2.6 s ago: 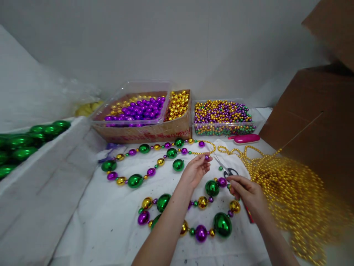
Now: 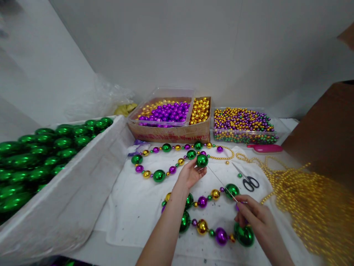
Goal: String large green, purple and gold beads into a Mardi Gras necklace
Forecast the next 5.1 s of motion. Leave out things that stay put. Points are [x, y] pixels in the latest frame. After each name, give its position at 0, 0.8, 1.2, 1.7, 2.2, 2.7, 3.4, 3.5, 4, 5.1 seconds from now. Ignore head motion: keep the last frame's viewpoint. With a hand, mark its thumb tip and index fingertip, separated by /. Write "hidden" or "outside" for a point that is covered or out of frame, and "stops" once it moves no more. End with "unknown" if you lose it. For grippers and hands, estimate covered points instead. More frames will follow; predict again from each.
partly strung green, purple and gold necklace: [207, 214] [208, 213] [208, 215] [209, 213] [212, 215] [214, 212] [210, 204] [208, 205] [210, 206] [212, 213]
long thin beading needle: [221, 183] [222, 187] [228, 189] [228, 190] [222, 159] [227, 148] [352, 92] [294, 116] [291, 149] [277, 162]
large green bead: [202, 160] [206, 165] [212, 167] [217, 171] [228, 170] [226, 175] [246, 162] [241, 177] [252, 191] [254, 197]
left hand: [198, 158]/[200, 159] [201, 164]/[205, 164] [206, 168]/[208, 160] [211, 171]/[214, 163] [218, 148]/[226, 153] [231, 132]/[244, 138] [215, 182]/[213, 183] [207, 184]/[205, 184] [221, 191]/[218, 186] [227, 162]/[232, 161]
right hand: [238, 202]/[234, 200] [235, 204]/[231, 199] [238, 205]/[233, 201] [241, 204]/[237, 201] [238, 176]/[236, 171] [224, 161]/[223, 166] [295, 121]/[296, 128] [279, 140]/[280, 145] [285, 170]/[279, 172] [283, 186]/[275, 187]

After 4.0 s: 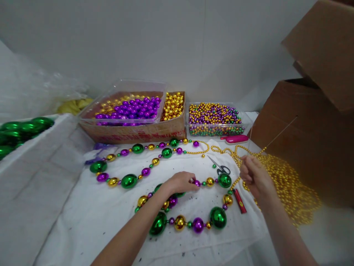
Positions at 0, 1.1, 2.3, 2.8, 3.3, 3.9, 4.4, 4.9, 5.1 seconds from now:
long thin beading needle: [250, 139] [242, 151] [238, 143] [208, 177] [208, 178] [209, 177] [220, 169] [210, 168] [209, 169]
small gold bead: [203, 156] [206, 153] hidden [193, 160] [193, 160] [197, 164] [226, 179] [216, 176] [215, 179]
medium purple bead: [196, 144] [196, 144] [196, 144] [196, 144] [196, 144] [196, 144] [197, 143] [198, 153] [198, 154]
left hand: [197, 186]/[195, 182] [203, 157]/[207, 156] [199, 166]/[200, 166] [192, 160]/[194, 160] [192, 161]/[194, 161] [197, 165]/[197, 164] [199, 146]/[201, 141] [196, 149]/[202, 151] [196, 150]/[201, 151]
right hand: [246, 158]/[243, 160] [246, 171]/[240, 173] [243, 163]/[238, 163] [222, 191]/[218, 191] [222, 193]/[217, 193] [221, 192]/[217, 193] [228, 185]/[224, 187] [218, 181]/[215, 185] [218, 183]/[215, 187]

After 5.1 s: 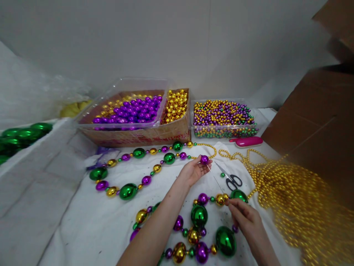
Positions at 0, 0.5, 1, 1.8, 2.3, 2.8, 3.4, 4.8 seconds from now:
long thin beading needle: [217, 183] [218, 182] [221, 184] [224, 185] [230, 173] [223, 175] [223, 179] [236, 121]
large green bead: [238, 197] [238, 197] [238, 197] [238, 197] [238, 197] [238, 197] [238, 197] [223, 188]
small gold bead: [226, 197] [227, 197] [227, 196] [226, 190] [237, 192] [236, 203] [232, 196] hidden
medium purple bead: [205, 160] [205, 160] [212, 165] [218, 171] [232, 181] [230, 192] [226, 184] [216, 188]
small green bead: [222, 174] [222, 174] [222, 174] [223, 174] [223, 174] [213, 164] [219, 171] hidden
left hand: [201, 157]/[208, 160] [201, 156]/[209, 160] [208, 162]/[214, 162] [213, 165]/[219, 168] [226, 176]/[225, 173] [213, 164]/[216, 164] [219, 170]/[222, 168] [227, 170]/[229, 170]
right hand: [228, 203]/[225, 205] [230, 205]/[226, 205] [230, 202]/[226, 202] [228, 198]/[225, 196] [238, 199]/[235, 199] [240, 212]/[235, 212] [235, 202]/[232, 198] [231, 151]/[230, 154]

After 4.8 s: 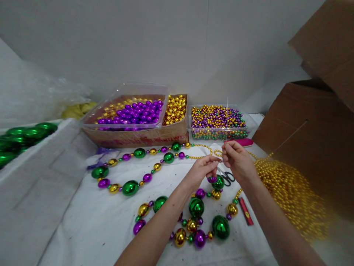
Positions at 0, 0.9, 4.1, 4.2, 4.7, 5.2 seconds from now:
partly strung green, purple and gold necklace: [192, 217] [175, 214] outside outside outside outside
long thin beading needle: [227, 122] [247, 157] hidden hidden hidden hidden
large green bead: [218, 183] [168, 189] hidden hidden hidden hidden
medium purple bead: [212, 178] [144, 180] hidden hidden hidden hidden
left hand: [220, 162]/[223, 163] [155, 164]/[153, 165] [141, 225]/[153, 206] [142, 226]/[152, 213] unknown
right hand: [223, 146]/[223, 149] [250, 163]/[249, 163] unknown

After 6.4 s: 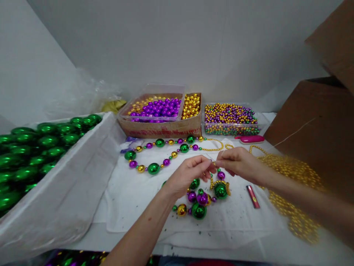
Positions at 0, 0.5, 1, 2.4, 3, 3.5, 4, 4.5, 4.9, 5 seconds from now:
partly strung green, purple and gold necklace: [199, 195] [198, 180] [202, 180] [193, 187] [192, 190] [195, 185] [195, 185] [196, 186] [200, 187] [202, 187]
black-handled scissors: [235, 168] [235, 168] [235, 168] [235, 168] [235, 168] [235, 168] [234, 164] [250, 173] [271, 226] [266, 229]
right hand: [215, 164]/[223, 173] [219, 154]/[219, 161] [222, 152]/[221, 159] [234, 114]/[231, 123] [238, 122]/[235, 134] [229, 143]/[224, 150] [232, 166]/[232, 163] [249, 180]/[248, 176] [276, 223]/[265, 229] [275, 228]/[261, 235]

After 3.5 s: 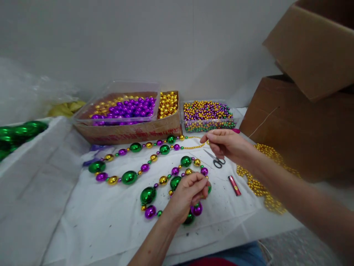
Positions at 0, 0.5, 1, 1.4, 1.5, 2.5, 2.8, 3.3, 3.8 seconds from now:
partly strung green, purple and gold necklace: [174, 188] [177, 188] [178, 188] [182, 189] [184, 189] [181, 189] [179, 190] [176, 192] [176, 196]
black-handled scissors: [216, 160] [216, 160] [230, 166] [251, 212] [247, 216] [226, 160] [223, 161] stops
left hand: [209, 178]/[209, 185] [213, 181]/[210, 184] [202, 181]/[200, 184] [199, 183]/[196, 185] [200, 184]/[197, 187] [197, 189]/[193, 195] [196, 188]/[194, 195] [192, 185]/[192, 192] [197, 184]/[196, 189]
right hand: [206, 138]/[202, 146] [214, 161]/[214, 158] [230, 172]/[229, 168] [255, 208]/[247, 216] [255, 212]/[244, 222] [223, 164]/[224, 162] [221, 164]/[222, 162] [229, 165]/[226, 165] [199, 200]/[201, 203]

